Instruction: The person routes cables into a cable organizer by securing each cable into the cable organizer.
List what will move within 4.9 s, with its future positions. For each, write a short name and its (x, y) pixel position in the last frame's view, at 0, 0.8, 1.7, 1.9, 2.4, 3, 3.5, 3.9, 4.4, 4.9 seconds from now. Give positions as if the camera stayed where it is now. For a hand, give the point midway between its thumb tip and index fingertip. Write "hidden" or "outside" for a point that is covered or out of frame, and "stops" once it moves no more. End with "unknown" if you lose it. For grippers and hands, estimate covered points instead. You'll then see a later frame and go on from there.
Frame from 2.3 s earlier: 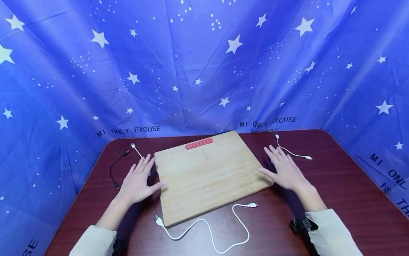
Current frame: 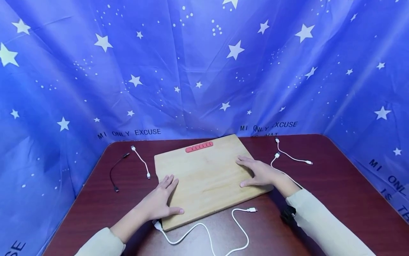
left hand: (184, 195) (185, 197) (182, 187) (182, 188) (181, 186) (181, 181) stops
right hand: (243, 174) (246, 179) stops

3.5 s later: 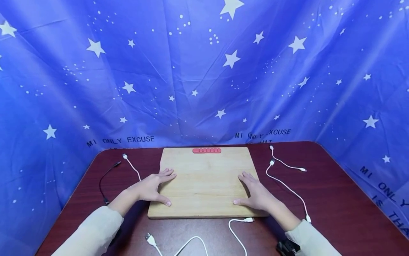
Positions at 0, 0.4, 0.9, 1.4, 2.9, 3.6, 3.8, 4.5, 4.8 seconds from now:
left hand: (176, 190) (176, 190) (178, 191) (178, 189) (162, 218) (164, 243) (163, 246) (161, 249) (161, 248)
right hand: (240, 190) (239, 189) (240, 187) (240, 187) (241, 210) (238, 230) (236, 235) outside outside

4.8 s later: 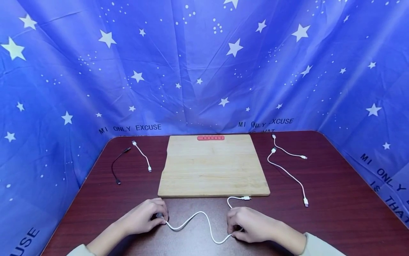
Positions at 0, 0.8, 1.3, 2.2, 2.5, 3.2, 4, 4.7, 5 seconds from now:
long white USB cable: (210, 227) (214, 225) (216, 216) (213, 199) (212, 197) (211, 192) (212, 187) (213, 182) (209, 184)
left hand: (168, 224) (169, 215) (175, 191) (187, 157) (191, 152) (194, 147) (198, 143) (195, 129) (198, 129)
right hand: (235, 237) (242, 241) (239, 242) (227, 233) (220, 228) (211, 210) (213, 189) (216, 181) (209, 189)

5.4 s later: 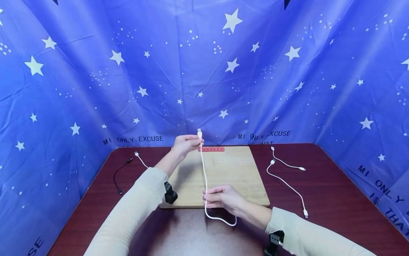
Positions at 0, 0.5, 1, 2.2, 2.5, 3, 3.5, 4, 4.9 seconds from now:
long white USB cable: (206, 192) (205, 187) (205, 185) (208, 182) (207, 181) (207, 181) (206, 181) (207, 179) (208, 183)
left hand: (204, 139) (206, 131) (205, 134) (206, 139) (206, 140) (206, 143) stops
right hand: (206, 197) (207, 186) (206, 185) (210, 181) (209, 180) (208, 181) (207, 180) (207, 177) (209, 183)

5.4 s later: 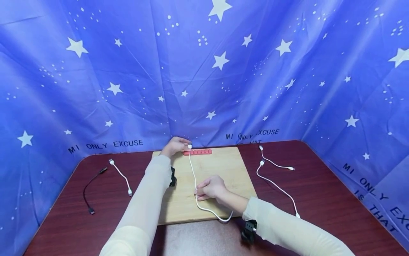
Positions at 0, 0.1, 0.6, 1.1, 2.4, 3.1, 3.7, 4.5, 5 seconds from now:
left hand: (193, 148) (193, 148) (192, 147) (193, 147) (186, 151) (181, 157) (175, 163) (157, 173) (143, 176)
right hand: (197, 193) (198, 193) (196, 195) (196, 195) (196, 192) (199, 192) (198, 192) (185, 196) (172, 200)

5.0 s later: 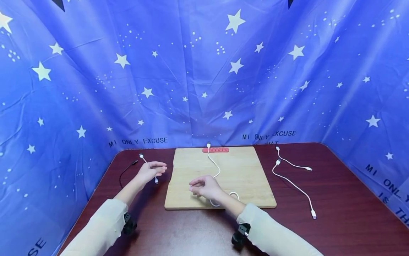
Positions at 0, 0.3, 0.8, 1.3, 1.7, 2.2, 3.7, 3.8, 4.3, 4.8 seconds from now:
short white USB cable: (148, 164) (148, 164) (148, 164) (148, 164) (152, 165) (153, 165) (162, 165) stops
left hand: (167, 167) (160, 167) (150, 161) (142, 155) (140, 154) (143, 156) (161, 150) stops
right hand: (191, 188) (189, 187) (181, 185) (171, 183) (165, 181) (163, 180) (162, 174) (161, 175) (160, 176) (159, 179)

